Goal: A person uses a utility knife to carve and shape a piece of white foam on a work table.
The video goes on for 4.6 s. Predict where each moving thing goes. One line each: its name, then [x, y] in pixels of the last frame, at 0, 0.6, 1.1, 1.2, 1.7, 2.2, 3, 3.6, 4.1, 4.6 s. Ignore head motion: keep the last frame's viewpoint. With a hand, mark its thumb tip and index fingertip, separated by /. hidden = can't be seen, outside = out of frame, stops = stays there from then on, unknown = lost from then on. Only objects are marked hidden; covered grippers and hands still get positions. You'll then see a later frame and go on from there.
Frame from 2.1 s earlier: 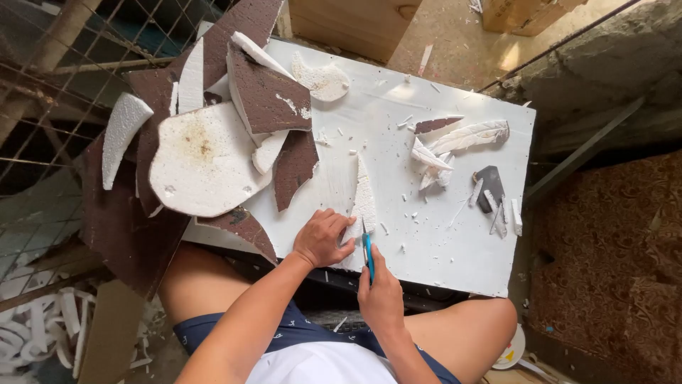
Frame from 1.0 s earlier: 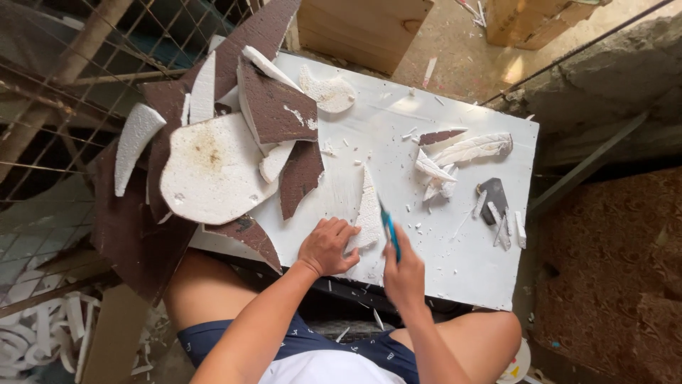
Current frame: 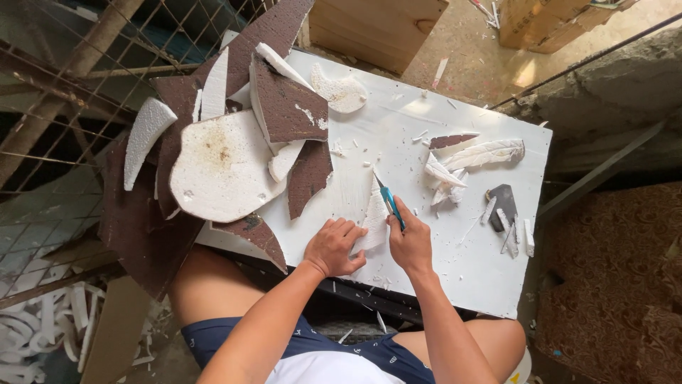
blue utility knife: [390, 203] [386, 202] [386, 209] [386, 211] [384, 231] [379, 262] [409, 234] [394, 200] stops
right hand: [395, 218]/[395, 198] [391, 221]/[393, 200] [387, 228]/[391, 207] [387, 231]/[391, 209] [383, 250]/[388, 230] [374, 282]/[381, 262] [406, 253]/[409, 231] [395, 217]/[397, 198] stops

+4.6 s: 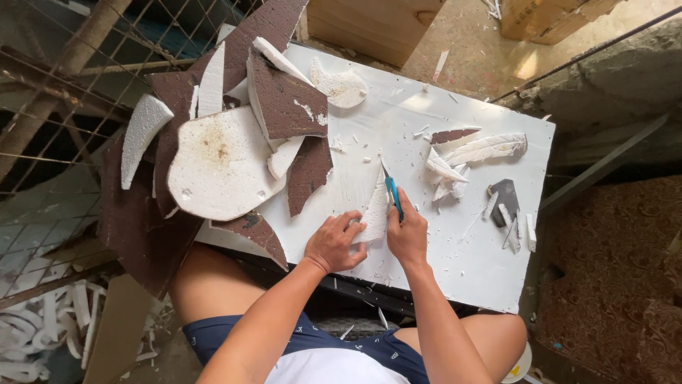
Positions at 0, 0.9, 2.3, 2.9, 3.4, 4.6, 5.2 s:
blue utility knife: [392, 192] [392, 199] [387, 211] [387, 222] [387, 221] [383, 252] [381, 268]
right hand: [396, 209]/[398, 190] [394, 214]/[399, 196] [387, 228]/[393, 209] [387, 240]/[392, 220] [386, 239]/[393, 218] [383, 269]/[389, 246] [380, 286]/[387, 263]

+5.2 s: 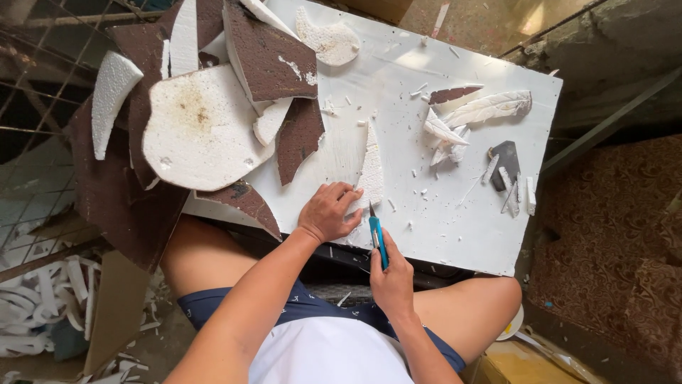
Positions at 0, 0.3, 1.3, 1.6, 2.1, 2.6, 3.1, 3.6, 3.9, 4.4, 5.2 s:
blue utility knife: [377, 236] [381, 245] [391, 154] [390, 155] [391, 154] [389, 154] [389, 165] [388, 178] [387, 183] [385, 197] [381, 220]
right hand: [377, 254]/[383, 231] [381, 261]/[382, 240] [395, 170]/[394, 149] [395, 170]/[395, 149] [395, 171]/[394, 149] [394, 171]/[392, 149] [395, 181]/[394, 161] [394, 194]/[393, 174] [393, 198]/[393, 180] [388, 213]/[389, 195] [381, 236]/[384, 215]

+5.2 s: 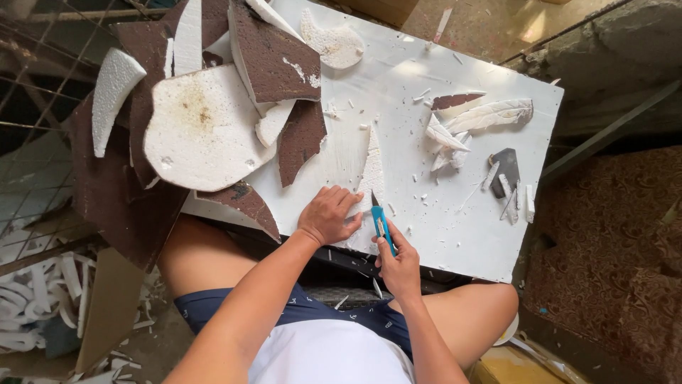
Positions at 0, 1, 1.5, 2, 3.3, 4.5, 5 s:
blue utility knife: [382, 224] [396, 228] [392, 187] [383, 179] [383, 174] [377, 197] [376, 199]
right hand: [382, 240]/[384, 219] [392, 244]/[400, 223] [388, 199]/[397, 179] [379, 189]/[385, 172] [383, 188]/[388, 169] [373, 210]/[383, 189] [374, 219]/[380, 200]

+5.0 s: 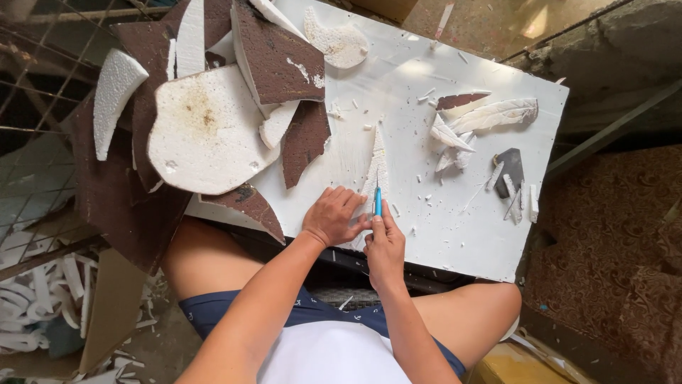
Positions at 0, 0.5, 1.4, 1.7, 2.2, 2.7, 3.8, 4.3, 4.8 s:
blue utility knife: [378, 202] [375, 214] [374, 249] [403, 228] [393, 199] [395, 201] [394, 202] [393, 201] [387, 216]
right hand: [377, 222]/[382, 203] [373, 232]/[380, 213] [372, 267]/[380, 246] [407, 242]/[401, 232] [401, 213]/[400, 199] [403, 212]/[401, 198] [401, 212]/[399, 199] [401, 212]/[399, 199] [393, 227]/[394, 214]

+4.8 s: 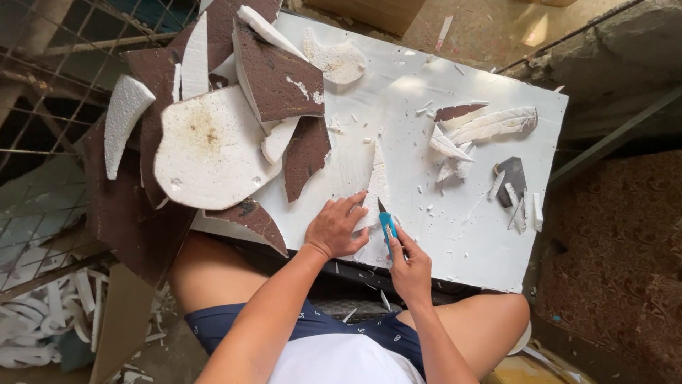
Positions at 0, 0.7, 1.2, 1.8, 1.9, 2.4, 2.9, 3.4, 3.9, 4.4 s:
blue utility knife: [388, 228] [382, 246] [384, 248] [394, 198] [393, 197] [391, 200] [390, 208] [393, 211] [391, 214] [385, 218]
right hand: [394, 239]/[395, 226] [384, 257]/[385, 244] [388, 260]/[388, 245] [401, 209]/[401, 198] [400, 210]/[400, 198] [400, 212]/[399, 200] [395, 219]/[396, 207] [401, 220]/[397, 207] [396, 224]/[396, 213] [391, 228]/[391, 216]

